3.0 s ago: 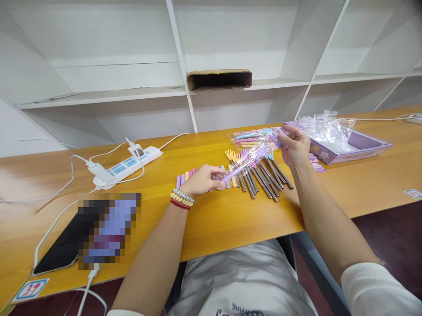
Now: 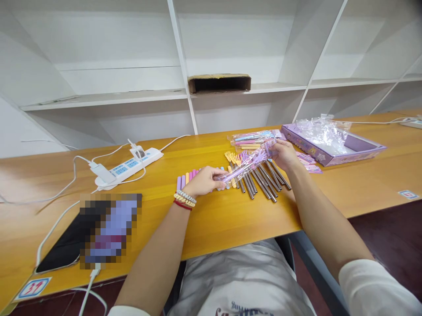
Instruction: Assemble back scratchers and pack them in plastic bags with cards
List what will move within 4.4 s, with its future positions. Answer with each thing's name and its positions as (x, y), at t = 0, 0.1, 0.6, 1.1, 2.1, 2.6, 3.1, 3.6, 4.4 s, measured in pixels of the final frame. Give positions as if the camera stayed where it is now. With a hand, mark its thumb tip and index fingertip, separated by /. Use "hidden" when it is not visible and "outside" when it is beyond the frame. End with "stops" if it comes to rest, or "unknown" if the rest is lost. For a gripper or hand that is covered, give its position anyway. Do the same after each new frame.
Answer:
purple back scratcher in clear bag with card: (248, 163) (248, 163) (246, 164) (248, 159) (255, 135) stops
left hand: (227, 188)/(232, 177) (227, 187)/(232, 176) (227, 187)/(232, 176) (226, 179)/(228, 169) (234, 137)/(227, 132) (239, 139)/(239, 140) (249, 141)/(247, 140) (215, 150)/(213, 144) (215, 162)/(211, 161)
right hand: (269, 147)/(272, 145) (269, 147)/(272, 145) (269, 147)/(270, 145) (270, 154)/(270, 144) (279, 135)/(288, 130) (276, 135)/(277, 134) (290, 133)/(293, 133) (318, 130)/(328, 130) (225, 180)/(218, 168)

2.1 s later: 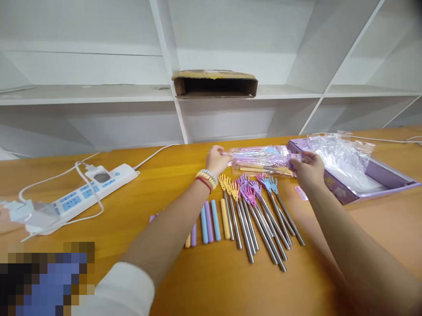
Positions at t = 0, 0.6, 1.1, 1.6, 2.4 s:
left hand: (233, 158)/(224, 150) (238, 157)/(238, 156) (252, 165)/(248, 161) (205, 188)/(204, 173) (201, 222)/(196, 213)
right hand: (290, 160)/(301, 154) (284, 155)/(284, 152) (302, 155)/(305, 156) (338, 155)/(353, 159) (215, 244)/(207, 221)

